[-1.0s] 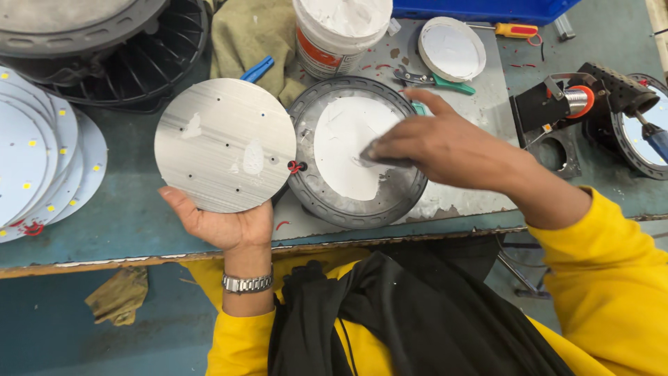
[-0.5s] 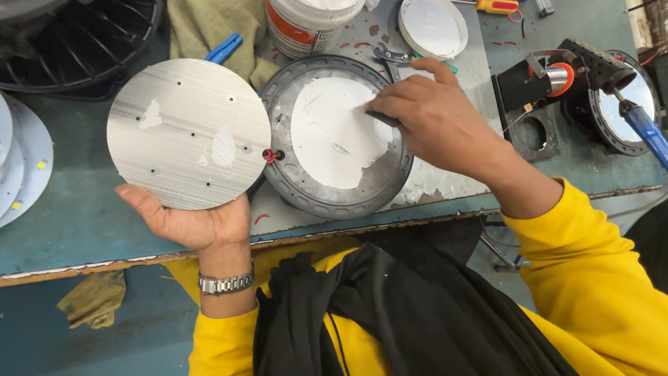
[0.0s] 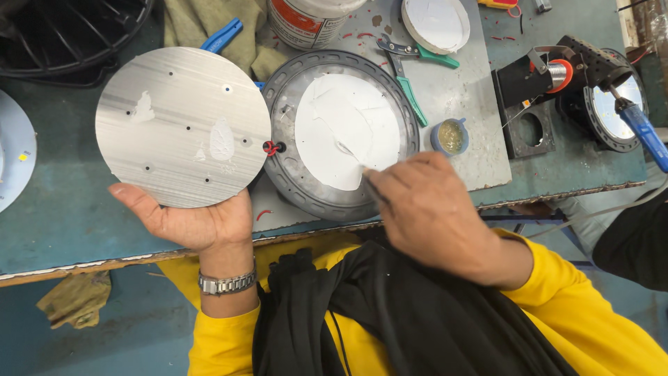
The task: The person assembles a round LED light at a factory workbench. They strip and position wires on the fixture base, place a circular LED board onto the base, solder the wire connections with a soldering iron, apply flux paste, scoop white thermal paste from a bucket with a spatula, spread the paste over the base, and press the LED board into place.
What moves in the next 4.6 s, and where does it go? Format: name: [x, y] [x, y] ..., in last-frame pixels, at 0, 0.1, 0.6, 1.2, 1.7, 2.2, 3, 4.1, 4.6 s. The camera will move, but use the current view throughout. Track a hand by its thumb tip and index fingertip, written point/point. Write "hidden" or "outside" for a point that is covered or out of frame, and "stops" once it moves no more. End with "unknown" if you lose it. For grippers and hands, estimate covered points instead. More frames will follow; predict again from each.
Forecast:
flat metal spatula: [373, 188] [360, 206] [353, 155] [322, 108] [346, 182] [397, 160] [343, 113] [395, 151] [339, 86]
left hand: [112, 193]/[137, 130] [111, 193]/[136, 131] [115, 182]/[134, 120] [117, 178]/[134, 119] [119, 178]/[139, 119] [113, 181]/[135, 122] [115, 181]/[134, 124] [110, 183]/[131, 122] [114, 177]/[133, 119]
right hand: [378, 200]/[367, 172] [370, 214]/[357, 187] [381, 156]/[344, 150] [343, 114]/[319, 104] [382, 183]/[339, 179] [442, 162]/[390, 172] [382, 117]/[340, 124] [430, 141]/[387, 153] [362, 73]/[334, 91]

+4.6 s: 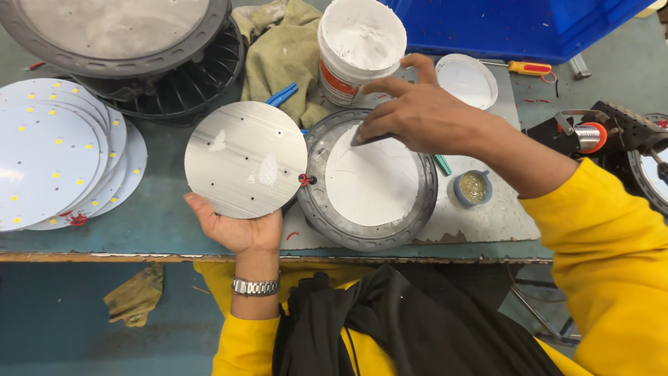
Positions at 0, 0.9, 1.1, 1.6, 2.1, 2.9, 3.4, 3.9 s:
round aluminum LED board: [245, 160] [245, 158] [247, 157] [245, 157] [246, 157] [244, 157] [230, 155] [380, 151]
flat metal spatula: [368, 137] [387, 144] [383, 141] [419, 175] [368, 192] [395, 192] [427, 164] [513, 146]
left hand: [184, 195]/[206, 153] [185, 197]/[208, 150] [186, 196]/[208, 150] [186, 197]/[207, 151] [186, 195]/[208, 150] [183, 195]/[206, 152] [160, 202]/[190, 147] [401, 198]/[390, 140]
right hand: [389, 128]/[363, 141] [396, 154]/[380, 150] [385, 145]/[371, 144] [427, 182]/[407, 179] [390, 191]/[362, 190] [420, 186]/[380, 194] [432, 171]/[415, 157] [522, 155]/[514, 136]

